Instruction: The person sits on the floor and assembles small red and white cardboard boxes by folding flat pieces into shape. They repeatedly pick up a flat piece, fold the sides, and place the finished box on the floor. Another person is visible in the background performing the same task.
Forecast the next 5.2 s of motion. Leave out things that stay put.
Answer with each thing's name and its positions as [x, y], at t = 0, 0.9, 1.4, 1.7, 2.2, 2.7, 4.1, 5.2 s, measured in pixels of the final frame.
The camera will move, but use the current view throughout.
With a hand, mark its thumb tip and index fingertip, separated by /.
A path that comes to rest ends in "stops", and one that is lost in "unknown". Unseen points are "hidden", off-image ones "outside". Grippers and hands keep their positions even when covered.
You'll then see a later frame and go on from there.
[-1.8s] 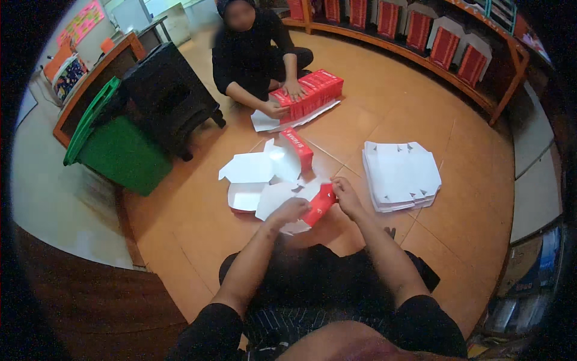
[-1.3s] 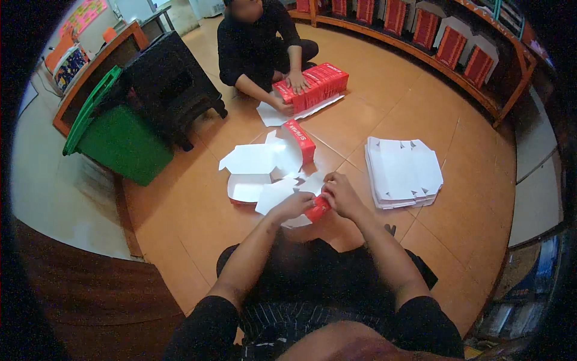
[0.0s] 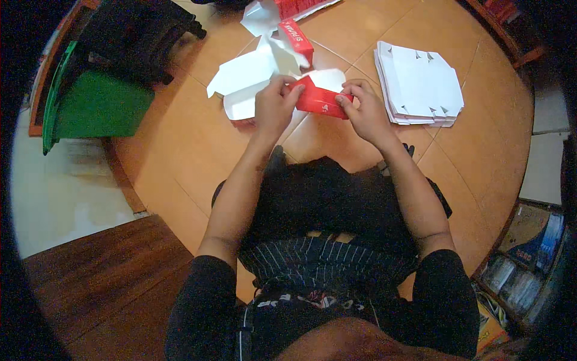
red and white cardboard box: [311, 88] [325, 90] [325, 100] [331, 109] [334, 30] [347, 45] stops
red and white cardboard box: hidden hidden hidden hidden hidden [417, 77] [316, 96] [327, 90]
left hand: [302, 88]/[297, 83] [287, 76]/[291, 74] [289, 80]/[291, 76] [291, 86]/[286, 82] [285, 67]/[271, 66] [299, 75]/[300, 70] [293, 82]/[294, 79] [320, 103]/[306, 103]
right hand: [339, 96]/[344, 95] [360, 77]/[367, 68] [366, 80]/[350, 78] [354, 90]/[348, 89] [380, 69]/[365, 69] [396, 119]/[401, 97] [346, 100]/[344, 104] [370, 86]/[371, 80]

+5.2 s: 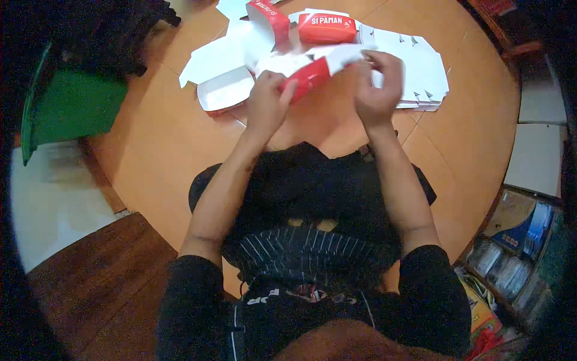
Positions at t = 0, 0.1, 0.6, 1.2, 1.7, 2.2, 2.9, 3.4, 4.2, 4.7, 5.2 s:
red and white cardboard box: [307, 70] [300, 71] [299, 80] [303, 77] [309, 66] [287, 102] [270, 86] [270, 87] [298, 66] stops
left hand: [298, 85]/[284, 85] [288, 79]/[278, 87] [295, 89]/[287, 98] [304, 96]/[298, 99] [267, 66]/[281, 64] [301, 148]/[303, 120] [289, 98]/[285, 102] [289, 94]/[291, 94] [282, 62]/[281, 60] [296, 76]/[292, 72] [300, 78]/[292, 73]
right hand: [353, 65]/[354, 59] [366, 67]/[365, 64] [324, 75]/[324, 71] [319, 85]/[318, 82] [305, 101]/[313, 69] [328, 101]/[329, 105] [318, 78]/[319, 77] [306, 94]/[307, 89] [324, 72]/[327, 70] [318, 84]/[323, 82] [319, 87]/[324, 87]

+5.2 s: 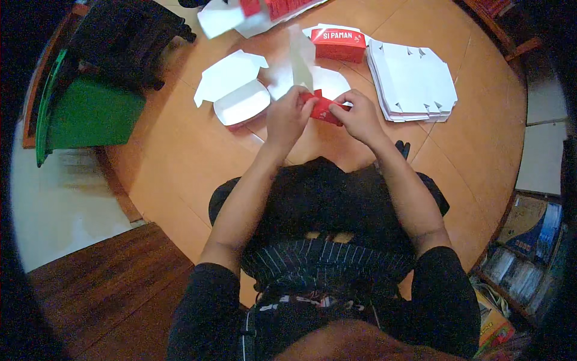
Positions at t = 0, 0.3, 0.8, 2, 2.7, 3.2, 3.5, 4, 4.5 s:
red and white cardboard box: [313, 88] [312, 88] [328, 67] [319, 102] [294, 72] stops
red and white cardboard box: hidden hidden hidden hidden [412, 74] [412, 74] [412, 73] [399, 87] [385, 98]
stack of flat box blanks: [412, 81] [412, 81] [412, 81] [412, 81] [412, 81] [412, 81] [410, 76] [397, 89] [383, 102]
left hand: [313, 99]/[305, 94] [316, 105]/[313, 101] [324, 99]/[299, 75] [283, 84]/[267, 87] [285, 79]/[283, 72] [294, 80]/[296, 75] [295, 81]/[297, 77] [299, 83]/[301, 79] [305, 82]/[306, 80]
right hand: [332, 106]/[336, 106] [332, 110]/[335, 109] [333, 113]/[335, 110] [351, 93]/[350, 91] [397, 117]/[398, 97] [394, 110]/[388, 95] [387, 114]/[377, 96] [364, 121]/[362, 110] [353, 130]/[348, 115]

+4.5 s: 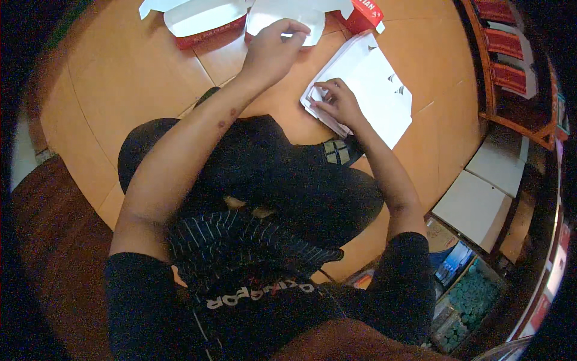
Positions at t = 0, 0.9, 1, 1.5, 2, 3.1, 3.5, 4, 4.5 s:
red and white cardboard box: [364, 90] [367, 92] [367, 92] [370, 92] [377, 91] [243, 150] [264, 147] [257, 157] [274, 163]
stack of flat box blanks: [361, 93] [365, 95] [365, 95] [365, 95] [365, 95] [365, 95] [365, 95] [365, 95] [390, 69]
left hand: [303, 34]/[304, 31] [313, 91]/[311, 97] [312, 92]/[311, 98] [309, 92]/[309, 95] [309, 93]/[305, 92] [240, 156]/[236, 146] [256, 176]/[255, 166] [228, 157]/[209, 163] [210, 158]/[194, 167]
right hand: [315, 104]/[316, 86] [319, 101]/[321, 88] [318, 103]/[320, 88] [320, 101]/[318, 87] [395, 82]/[390, 81] [265, 156]/[265, 149] [268, 170]/[263, 158] [359, 100]/[356, 89] [337, 71]/[345, 70]

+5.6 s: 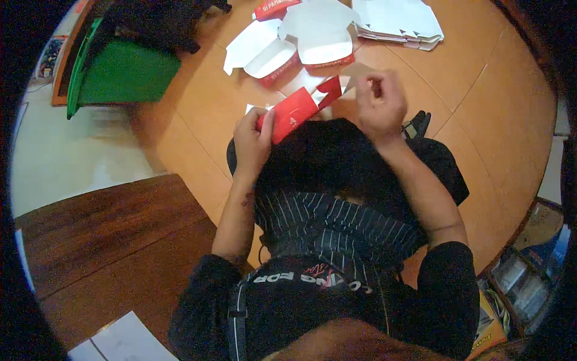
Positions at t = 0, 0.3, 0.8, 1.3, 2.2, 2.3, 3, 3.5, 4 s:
red and white cardboard box: [298, 106] [299, 114] [301, 115] [307, 114] [285, 73] [282, 78] [261, 96] [273, 105] [284, 101]
left hand: [272, 113]/[269, 118] [281, 117]/[277, 122] [295, 120]/[292, 124] [294, 121]/[290, 126] [271, 78]/[277, 72] [287, 78]/[296, 66] [277, 140]/[271, 135] [296, 118]/[296, 120] [301, 115]/[304, 119]
right hand: [352, 81]/[356, 74] [322, 94]/[324, 90] [316, 112]/[320, 107] [325, 104]/[331, 98] [300, 134]/[321, 85] [313, 112]/[333, 69] [313, 117]/[306, 113] [316, 110]/[318, 104] [319, 113]/[322, 105]

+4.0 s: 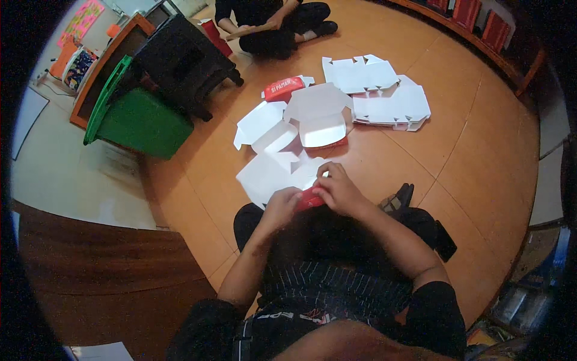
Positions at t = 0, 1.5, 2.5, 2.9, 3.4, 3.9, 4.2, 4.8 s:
red and white cardboard box: [287, 182] [307, 179] [315, 191] [297, 141] [268, 130] stops
left hand: [300, 195]/[302, 198] [301, 186]/[296, 183] [283, 176]/[290, 165] [260, 136]/[260, 136] [282, 136]/[284, 134] [285, 143]/[291, 141] stops
right hand: [316, 193]/[318, 187] [322, 188]/[327, 187] [342, 168]/[330, 161] [346, 150]/[346, 147] [369, 123]/[367, 111] [364, 125]/[356, 117] [359, 124]/[356, 116] [360, 114]/[357, 108]

